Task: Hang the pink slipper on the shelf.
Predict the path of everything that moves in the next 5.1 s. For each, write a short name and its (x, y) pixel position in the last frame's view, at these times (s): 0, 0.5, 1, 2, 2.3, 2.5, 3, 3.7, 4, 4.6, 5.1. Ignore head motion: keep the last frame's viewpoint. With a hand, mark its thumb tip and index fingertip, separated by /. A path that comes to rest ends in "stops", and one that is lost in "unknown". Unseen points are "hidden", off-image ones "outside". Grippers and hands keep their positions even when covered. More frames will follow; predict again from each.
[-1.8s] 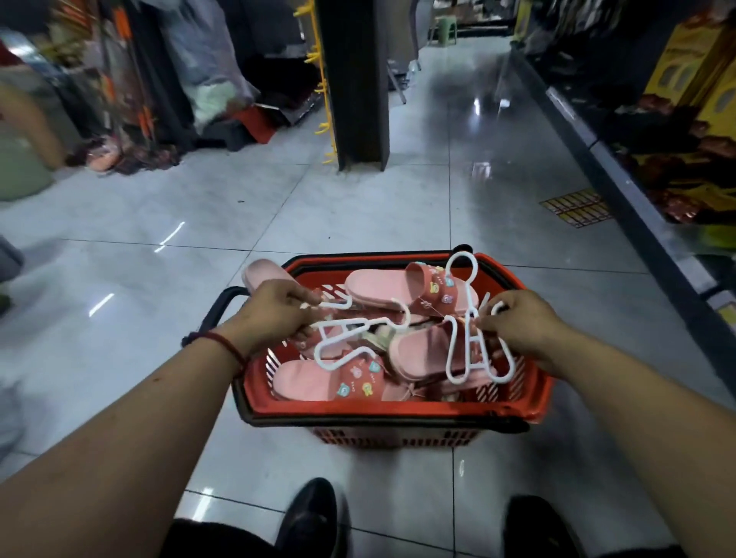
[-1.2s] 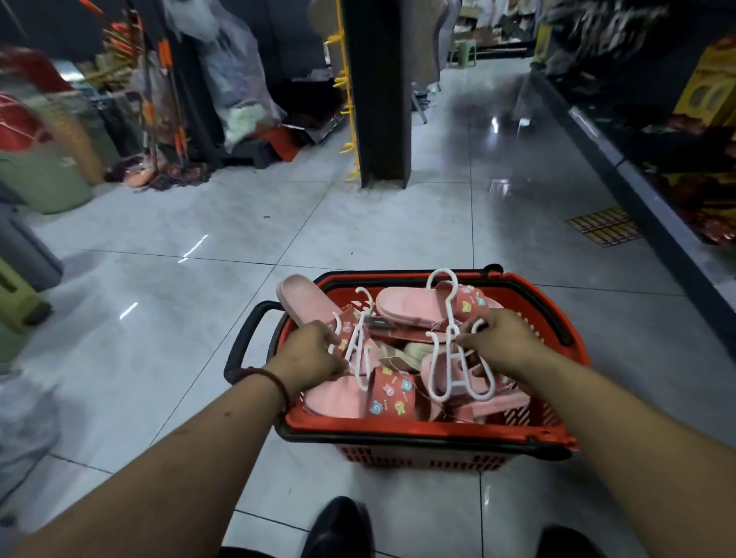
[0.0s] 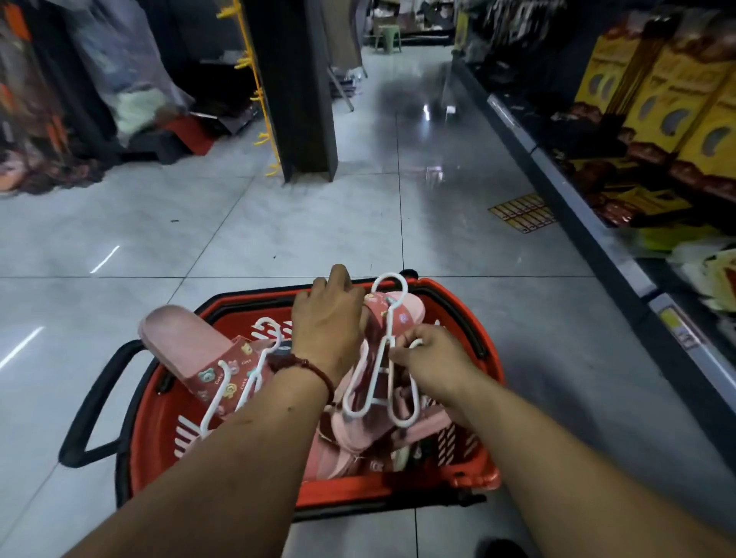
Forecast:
pink slipper with cartoon strap: (374, 316) (328, 412) (276, 413) (197, 443) (199, 445) (223, 444) (271, 401) (279, 402) (276, 386) (374, 386) hidden
pink slipper with cartoon strap: (370, 408) (370, 408) (370, 408) (331, 393) (332, 386) (335, 381) (328, 379) (351, 361) (344, 373) hidden hidden
white plastic slipper hanger: (385, 354) (358, 354) (319, 347) (274, 366) (280, 368) (289, 356) (295, 307) (315, 314) (298, 328) hidden hidden
left hand: (359, 306)/(352, 306) (327, 346)/(310, 351) (261, 392)/(272, 335) (258, 404)/(274, 356) (259, 407)/(275, 363) (283, 395)/(287, 353) (299, 355)/(292, 310) (305, 320)/(293, 295) (288, 313)/(277, 327) (402, 229)/(360, 185) unknown
right hand: (391, 351)/(397, 355) (367, 340)/(370, 338) (342, 334)/(336, 327) (326, 356)/(323, 320) (332, 350)/(332, 319) (341, 349)/(346, 295) (330, 326)/(347, 314) (351, 315)/(357, 323) (337, 322)/(341, 326) (561, 171)/(587, 178) unknown

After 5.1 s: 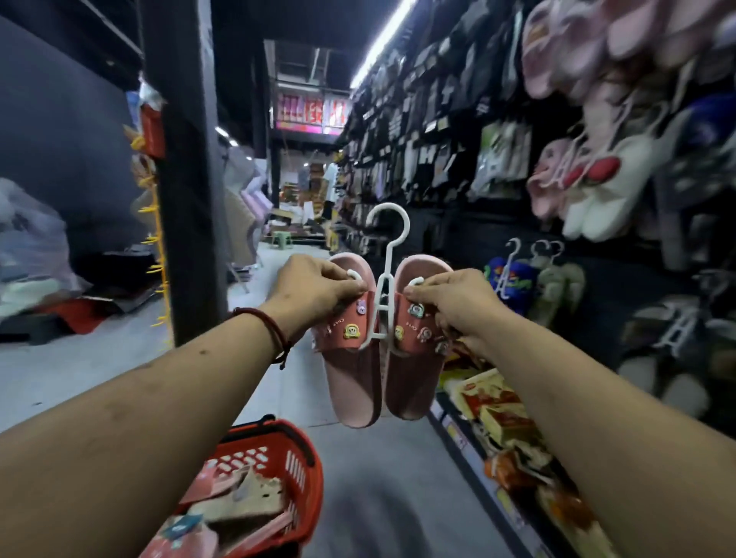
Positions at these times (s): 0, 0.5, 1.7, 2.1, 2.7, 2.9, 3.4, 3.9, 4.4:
pink slipper with cartoon strap: (351, 341) (563, 318) outside outside outside outside outside hidden hidden
pink slipper with cartoon strap: (417, 338) (711, 334) outside outside outside outside outside hidden hidden
white plastic slipper hanger: (385, 288) (656, 263) outside outside outside outside outside hidden hidden
left hand: (366, 289)/(360, 288) (620, 257)/(597, 270) outside outside outside outside outside/(730, 403) (369, 413)/(358, 370) (187, 486)/(173, 450)
right hand: (405, 294)/(412, 300) (672, 279)/(681, 294) outside outside outside outside outside (401, 403)/(417, 365) (234, 468)/(253, 423)

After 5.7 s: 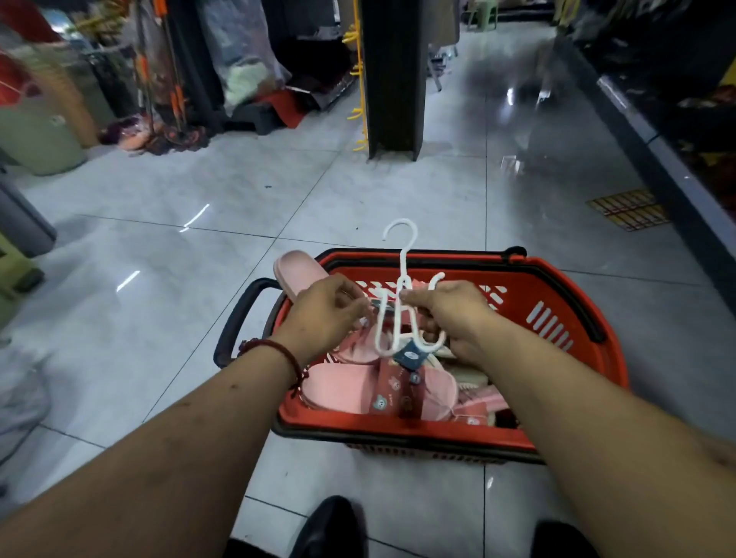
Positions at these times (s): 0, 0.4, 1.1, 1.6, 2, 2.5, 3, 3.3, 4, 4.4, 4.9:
pink slipper with cartoon strap: (316, 288) (334, 303) (339, 308) (351, 299) (385, 307) (396, 305) (386, 314) (384, 323) (395, 321) (473, 302) (497, 299)
pink slipper with cartoon strap: (379, 391) (379, 391) (379, 391) (379, 391) (379, 391) (379, 391) (379, 391) (379, 391) (379, 391) (378, 394) (375, 365)
white plastic slipper hanger: (405, 299) (428, 309) (439, 318) (440, 302) (449, 297) (439, 298) (444, 299) (432, 301) (438, 313) (501, 295) (520, 284)
left hand: (364, 301)/(357, 298) (346, 330)/(337, 299) (352, 331)/(343, 294) (365, 323)/(350, 275) (347, 308)/(384, 277) (357, 310)/(399, 273) (348, 317)/(384, 279) (357, 318)/(394, 289) (362, 288)/(359, 289) (373, 381)/(361, 370) (380, 357)/(371, 335)
right hand: (401, 302)/(410, 307) (430, 310)/(438, 315) (448, 321)/(454, 326) (445, 304)/(449, 310) (456, 296)/(456, 309) (446, 296)/(447, 311) (449, 296)/(456, 312) (437, 298)/(439, 312) (414, 326)/(425, 302) (479, 289)/(488, 277) (506, 288)/(507, 268)

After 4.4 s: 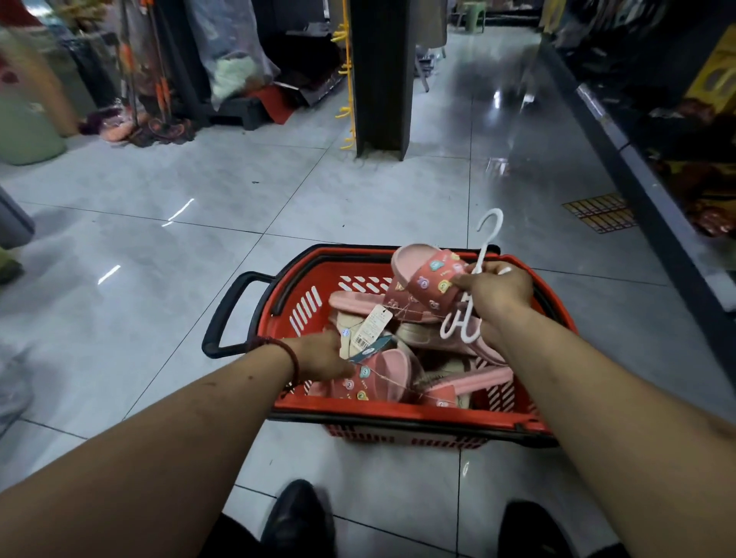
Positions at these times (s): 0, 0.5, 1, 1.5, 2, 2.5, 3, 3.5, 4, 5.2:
pink slipper with cartoon strap: (446, 293) (475, 291) (496, 310) (477, 281) (516, 277) (493, 252) (474, 258) (476, 256) (472, 269) (472, 269)
pink slipper with cartoon strap: (379, 306) (379, 306) (379, 306) (400, 305) (380, 292) (396, 265) (407, 263) (409, 265) (398, 273) (391, 312)
pink slipper with cartoon strap: (359, 380) (357, 353) (363, 379) stops
white plastic slipper hanger: (473, 288) (490, 278) (496, 288) (481, 280) (516, 273) (487, 268) (461, 284) (459, 293) (448, 306) (424, 266)
left hand: (354, 367)/(344, 358) (362, 345)/(354, 325) (354, 311)/(352, 307) (408, 291)/(400, 296) (379, 262)/(374, 274) (394, 255)/(398, 256) (388, 270)/(395, 262) (393, 267)/(406, 230) (373, 249)/(368, 222) (424, 319)/(385, 266)
right hand: (453, 282)/(461, 271) (477, 282)/(478, 263) (484, 294)/(486, 275) (469, 287)/(468, 268) (502, 278)/(506, 254) (470, 270)/(480, 245) (452, 291)/(445, 272) (451, 296)/(460, 289) (447, 314)/(457, 293) (416, 267)/(428, 254)

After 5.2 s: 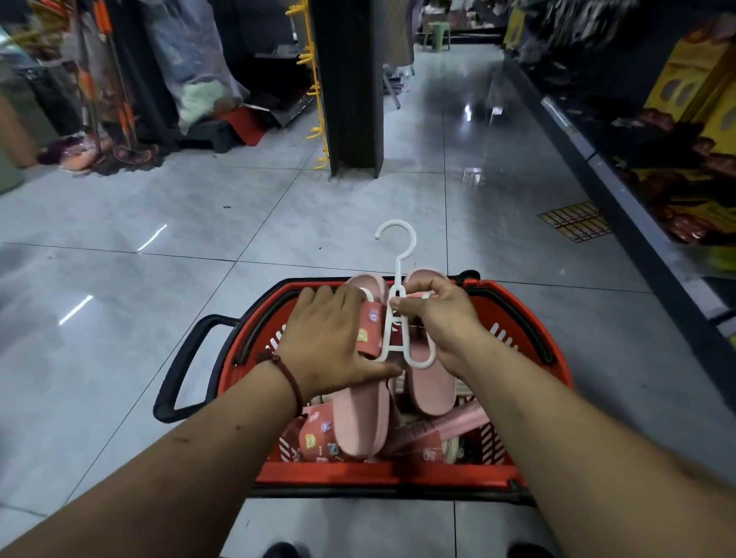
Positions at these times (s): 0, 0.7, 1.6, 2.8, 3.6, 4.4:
pink slipper with cartoon strap: (430, 351) (431, 331) (423, 342) outside hidden hidden
pink slipper with cartoon strap: (363, 362) (330, 356) (343, 388) (429, 481) hidden hidden
white plastic slipper hanger: (398, 305) (378, 299) (396, 314) (481, 360) hidden hidden
left hand: (401, 365)/(357, 305) (369, 341)/(363, 293) (399, 352)/(381, 301) (486, 406)/(380, 321) unknown
right hand: (390, 306)/(402, 292) (416, 328)/(424, 293) (420, 325)/(427, 288) (523, 375)/(513, 348) unknown

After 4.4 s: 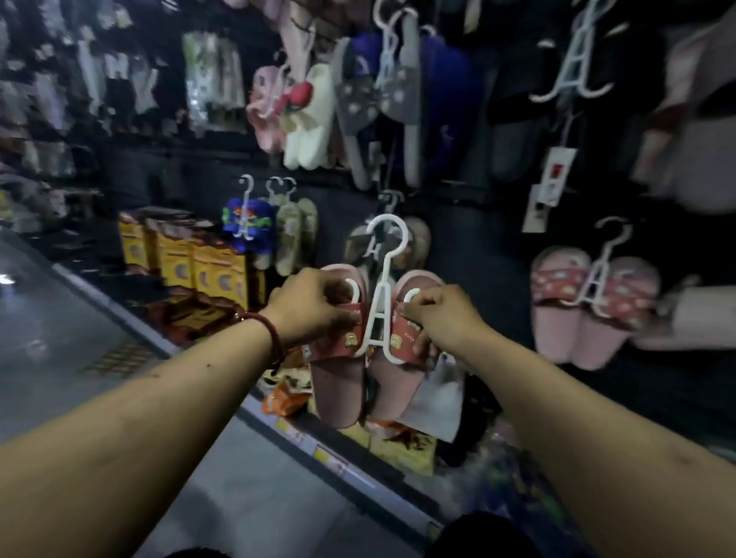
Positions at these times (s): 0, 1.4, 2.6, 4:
pink slipper with cartoon strap: (405, 345) (646, 315) (652, 300) hidden
pink slipper with cartoon strap: (339, 345) (582, 305) (581, 273) hidden
white plastic slipper hanger: (382, 297) (630, 274) (622, 272) hidden
left hand: (363, 317)/(353, 308) (595, 291)/(599, 281) (462, 304)/(448, 267) outside
right hand: (400, 306)/(406, 316) (636, 288)/(659, 305) (506, 299)/(524, 259) outside

